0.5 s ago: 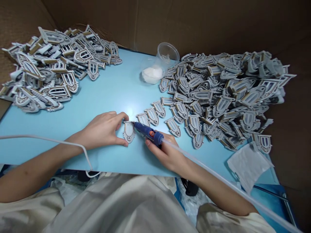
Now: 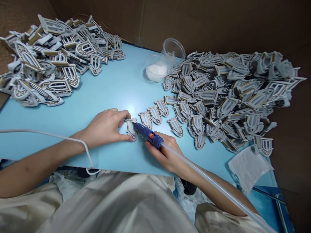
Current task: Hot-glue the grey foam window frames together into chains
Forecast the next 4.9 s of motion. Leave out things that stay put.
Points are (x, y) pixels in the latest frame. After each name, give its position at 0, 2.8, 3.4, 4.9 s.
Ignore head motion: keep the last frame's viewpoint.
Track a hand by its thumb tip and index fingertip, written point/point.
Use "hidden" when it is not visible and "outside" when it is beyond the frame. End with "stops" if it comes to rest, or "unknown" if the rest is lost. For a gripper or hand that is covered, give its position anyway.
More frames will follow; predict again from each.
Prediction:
blue hot glue gun: (150, 136) hidden (248, 165) (245, 164)
grey foam arched window frame: (131, 129) (132, 131) (133, 131) (142, 129)
left hand: (131, 138)/(128, 121) (133, 137)/(129, 126) (135, 134)/(129, 125) (148, 144)/(146, 114)

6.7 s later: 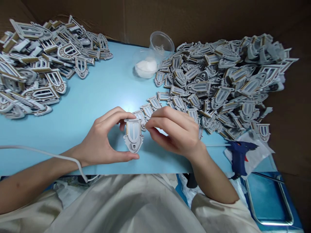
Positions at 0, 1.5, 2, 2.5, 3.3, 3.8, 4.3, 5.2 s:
grey foam arched window frame: (133, 135) (129, 125) (128, 124) (129, 124) (129, 133) stops
left hand: (141, 153)/(138, 119) (139, 140)/(131, 111) (136, 134)/(129, 111) (135, 136)/(131, 112) (135, 151)/(136, 114) (79, 121)/(150, 115) (88, 139)/(149, 111) (124, 138)/(129, 124)
right hand: (150, 125)/(145, 130) (141, 135)/(138, 135) (139, 143)/(138, 151) unknown

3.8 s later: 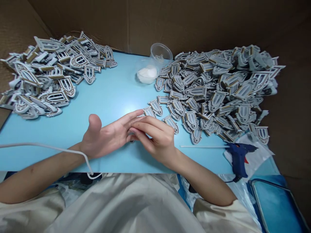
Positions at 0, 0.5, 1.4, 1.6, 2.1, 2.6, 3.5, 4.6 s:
left hand: (95, 115)/(150, 115) (101, 129)/(149, 112) (127, 135)/(131, 124) (128, 135)/(130, 125) (132, 137)/(126, 126) (132, 133)/(120, 130) (133, 131)/(123, 122) (129, 128)/(121, 124)
right hand: (133, 128)/(127, 130) (129, 129)/(128, 134) (169, 86)/(174, 93) unknown

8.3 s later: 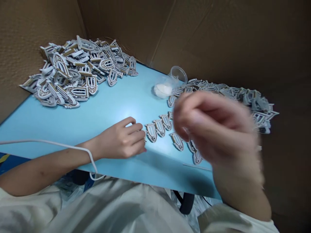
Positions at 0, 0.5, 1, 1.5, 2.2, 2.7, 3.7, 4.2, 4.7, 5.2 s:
left hand: (145, 143)/(137, 143) (142, 124)/(145, 121) (139, 127)/(144, 128) (137, 128)/(139, 133) (148, 141)/(151, 144) (139, 136)/(140, 141) (135, 127)/(134, 132) (131, 90)/(122, 96) (200, 168)/(203, 172) (185, 161)/(183, 164)

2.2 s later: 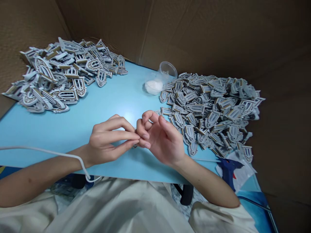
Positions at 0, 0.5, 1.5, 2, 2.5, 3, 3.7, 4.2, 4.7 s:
left hand: (138, 137)/(141, 140) (127, 134)/(129, 138) (122, 125)/(122, 130) (115, 88)/(108, 95) (188, 158)/(191, 162) (175, 153)/(174, 157) (179, 148)/(185, 154) (177, 147)/(178, 154) (200, 147)/(181, 151)
right hand: (157, 112)/(145, 122) (156, 114)/(144, 124) (158, 119)/(145, 125) (258, 129)/(223, 130) (235, 145)/(212, 151) (225, 143)/(208, 146) (242, 169)/(225, 147) (240, 168)/(222, 145) (234, 161)/(208, 138)

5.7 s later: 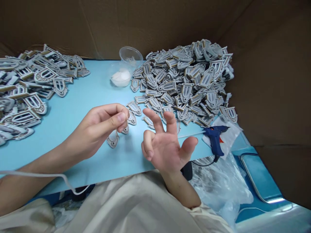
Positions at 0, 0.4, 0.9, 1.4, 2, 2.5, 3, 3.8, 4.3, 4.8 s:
left hand: (134, 113)/(123, 127) (133, 118)/(125, 129) (105, 96)/(102, 109) (115, 104)/(111, 111) (140, 139)/(145, 143) (134, 128)/(135, 134) (135, 129)/(139, 138) (136, 125)/(135, 132) (141, 137)/(142, 145) (123, 104)/(116, 119)
right hand: (198, 132)/(168, 115) (194, 145)/(152, 105) (185, 163)/(144, 115) (204, 129)/(176, 106) (186, 122)/(165, 99) (194, 116)/(156, 99) (194, 137)/(147, 96) (192, 107)/(165, 89) (188, 111)/(160, 90) (213, 115)/(182, 90)

